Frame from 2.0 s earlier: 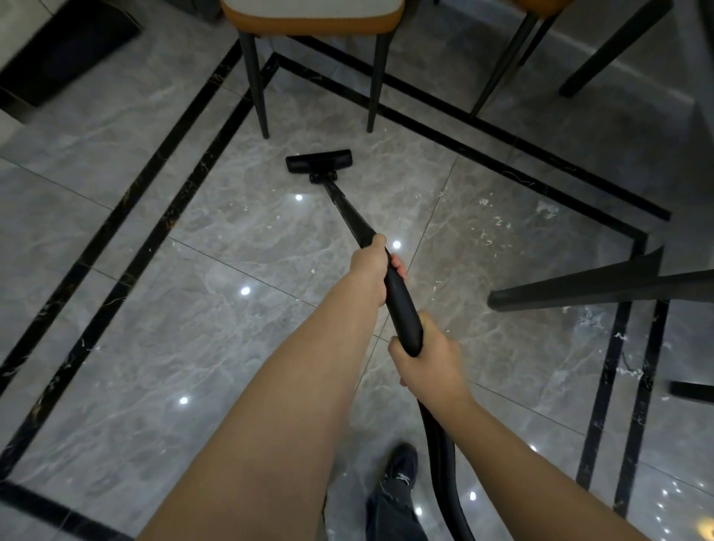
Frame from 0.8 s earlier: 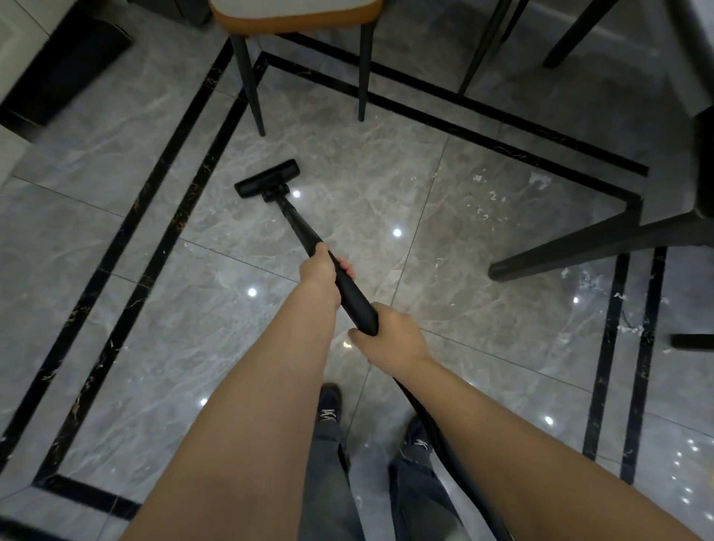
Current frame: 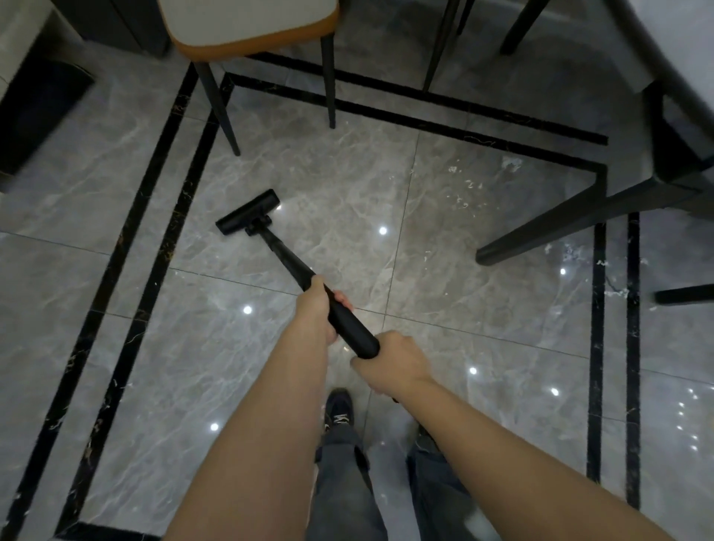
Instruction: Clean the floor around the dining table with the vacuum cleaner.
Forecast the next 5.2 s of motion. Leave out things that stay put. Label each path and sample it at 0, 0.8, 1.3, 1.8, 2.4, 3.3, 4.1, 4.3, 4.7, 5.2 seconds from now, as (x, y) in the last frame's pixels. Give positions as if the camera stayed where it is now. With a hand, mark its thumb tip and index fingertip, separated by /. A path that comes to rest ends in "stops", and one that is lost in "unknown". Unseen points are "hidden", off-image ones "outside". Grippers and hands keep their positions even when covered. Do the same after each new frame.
vacuum cleaner with black wand: (303, 276) (435, 329) (543, 396) (510, 301) (467, 188) (470, 167) (437, 140) (450, 154) (480, 147) (518, 160)
left hand: (329, 277)/(334, 289) (454, 336)/(457, 347) (572, 424)/(562, 430) (518, 320)/(520, 335) (480, 208)/(479, 222) (482, 186)/(493, 200) (446, 158)/(454, 174) (460, 172)/(463, 191) (485, 168)/(496, 180) (520, 179)/(528, 191)
right hand: (357, 362)/(365, 364) (488, 434)/(498, 446) outside (516, 372)/(514, 421) (476, 237)/(473, 282) (491, 215)/(495, 260) (453, 177)/(456, 221) (470, 187)/(466, 236) (488, 194)/(492, 233) (522, 203)/(516, 243)

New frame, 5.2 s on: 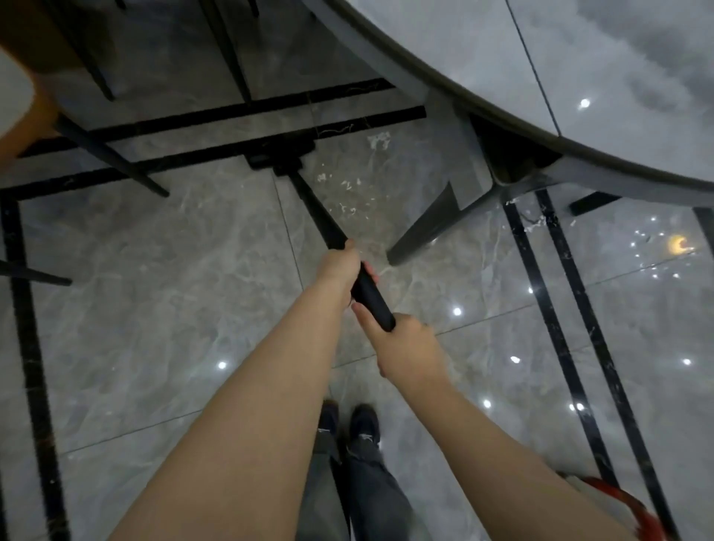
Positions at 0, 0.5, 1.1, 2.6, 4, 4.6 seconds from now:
vacuum cleaner with black wand: (332, 234) (388, 350) (344, 379) (379, 245) (378, 239) (388, 203)
left hand: (353, 243)/(365, 260) (407, 367)/(409, 391) (358, 404)/(354, 431) (343, 271)/(366, 291) (380, 253)/(390, 270) (394, 217)/(394, 241)
right hand: (354, 306)/(374, 345) (402, 463)/(412, 516) (319, 502)/(315, 540) (361, 285)/(348, 326) (361, 315)/(348, 352) (374, 246)/(363, 282)

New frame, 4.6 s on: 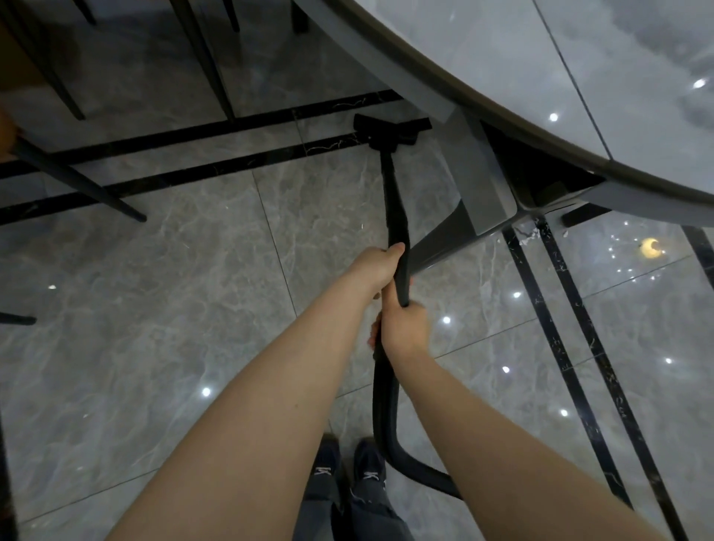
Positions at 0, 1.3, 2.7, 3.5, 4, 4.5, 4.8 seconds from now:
vacuum cleaner with black wand: (397, 225) (443, 528) outside outside outside outside outside
left hand: (404, 241)/(403, 266) (454, 506)/(443, 514) outside outside outside outside outside
right hand: (384, 274)/(373, 315) outside outside outside outside outside outside

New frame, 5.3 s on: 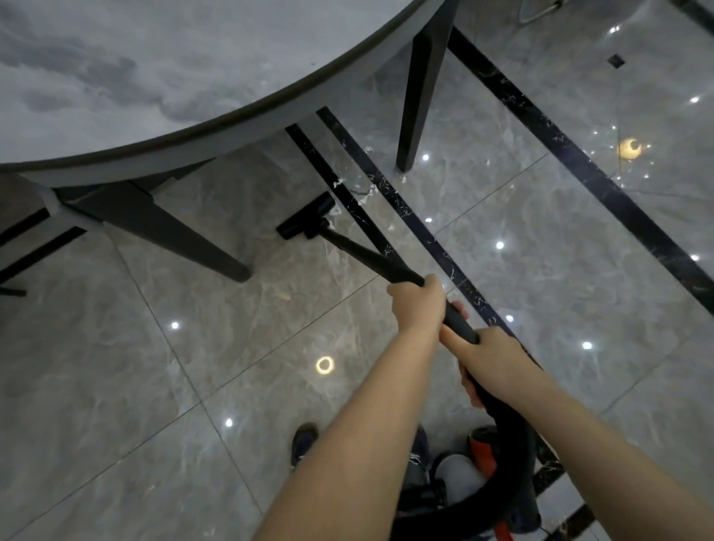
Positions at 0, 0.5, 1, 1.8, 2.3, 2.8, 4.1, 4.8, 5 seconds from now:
vacuum cleaner with black wand: (396, 273) (363, 251) (311, 242) (253, 261) (241, 262) (268, 290) (311, 319) (352, 358) (339, 340)
left hand: (433, 278)/(419, 285) (387, 260)/(389, 270) (329, 245)/(342, 256) (274, 269)/(285, 278) (277, 278)/(271, 270) (294, 293)/(295, 300) (343, 331)/(343, 333) (381, 360)/(384, 361) (368, 339)/(370, 339)
right hand: (434, 325)/(457, 372) (389, 324)/(391, 333) (319, 280)/(330, 305) (265, 312)/(275, 330) (255, 328)/(270, 345) (272, 386)/(297, 403) (319, 445)/(322, 465) (396, 495)/(406, 510) (390, 458)/(398, 467)

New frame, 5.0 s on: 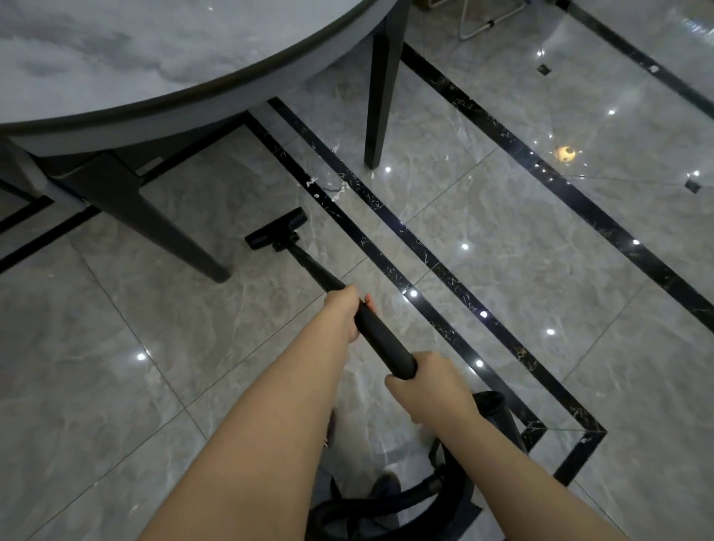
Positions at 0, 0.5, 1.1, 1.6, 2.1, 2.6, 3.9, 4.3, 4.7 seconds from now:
vacuum cleaner with black wand: (334, 286) (312, 209) (374, 224) (402, 260) (407, 246) (366, 216) (398, 222) (425, 246) (437, 244)
left hand: (358, 288)/(360, 292) (334, 216)/(338, 222) (396, 231)/(396, 241) (427, 271)/(417, 278) (433, 266)/(425, 269) (382, 223)/(381, 237) (433, 243)/(409, 249) (462, 272)/(437, 276) (467, 269)/(440, 268)
right hand: (391, 376)/(400, 381) (357, 281)/(364, 284) (416, 308)/(422, 313) (447, 368)/(454, 374) (435, 346)/(443, 355) (398, 303)/(402, 309) (432, 298)/(433, 299) (458, 336)/(468, 343) (460, 329)/(464, 336)

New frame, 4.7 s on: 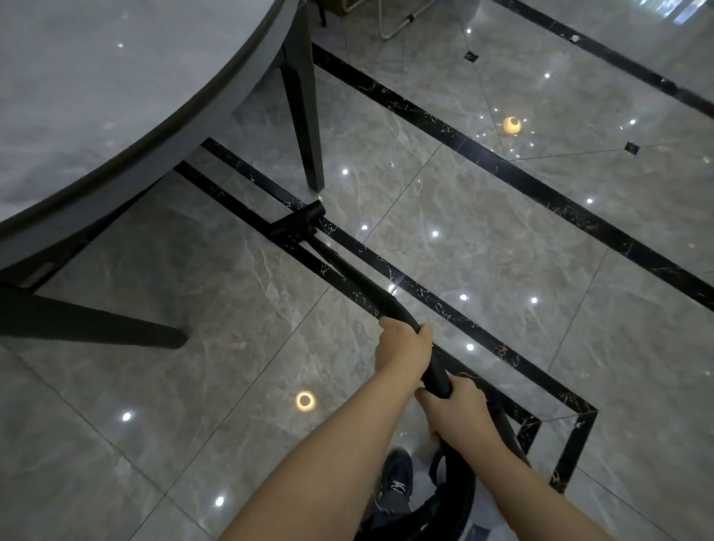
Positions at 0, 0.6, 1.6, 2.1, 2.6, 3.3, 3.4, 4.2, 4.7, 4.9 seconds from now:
vacuum cleaner with black wand: (383, 301) (398, 286) (466, 252) (405, 144) (405, 125) (481, 217) (495, 235) (438, 280) (399, 312) (316, 288)
left hand: (420, 324)/(393, 323) (434, 307)/(405, 307) (510, 278)/(472, 281) (439, 159)/(434, 177) (434, 140)/(431, 158) (525, 247)/(500, 260) (540, 268)/(511, 278) unknown
right hand: (423, 396)/(428, 407) (435, 373)/(434, 378) (488, 336)/(486, 344) (424, 204)/(428, 214) (424, 175)/(427, 187) (506, 291)/(510, 297) (522, 312)/(524, 319) unknown

